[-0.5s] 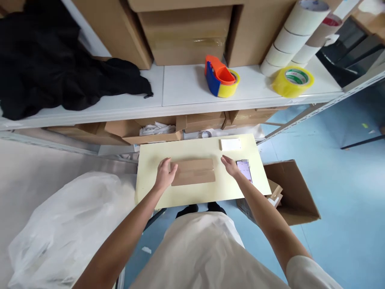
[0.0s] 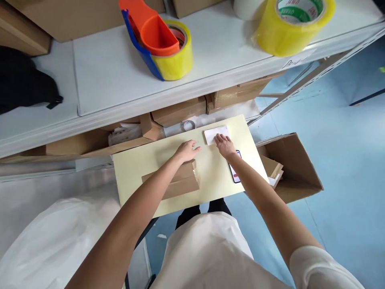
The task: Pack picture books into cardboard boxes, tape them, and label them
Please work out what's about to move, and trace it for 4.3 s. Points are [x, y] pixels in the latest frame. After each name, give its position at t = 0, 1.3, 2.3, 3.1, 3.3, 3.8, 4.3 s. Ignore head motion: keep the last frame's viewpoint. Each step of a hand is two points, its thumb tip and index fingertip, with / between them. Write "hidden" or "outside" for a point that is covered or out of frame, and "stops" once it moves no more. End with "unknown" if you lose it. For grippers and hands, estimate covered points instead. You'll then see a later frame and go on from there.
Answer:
white label sheet: [217, 134] [204, 145] [202, 141] [195, 166] [188, 178] [165, 215] [162, 243]
left hand: [200, 149]/[196, 144] [210, 139]/[209, 140] [199, 139]/[199, 137] [191, 163]/[191, 156] [171, 190]/[171, 177] [139, 249]/[147, 234] [148, 274]/[152, 259]
right hand: [219, 144]/[214, 138] [210, 142]/[209, 140] [217, 138]/[212, 131] [206, 160]/[206, 147] [201, 177]/[204, 162] [139, 266]/[131, 246] [149, 258]/[148, 252]

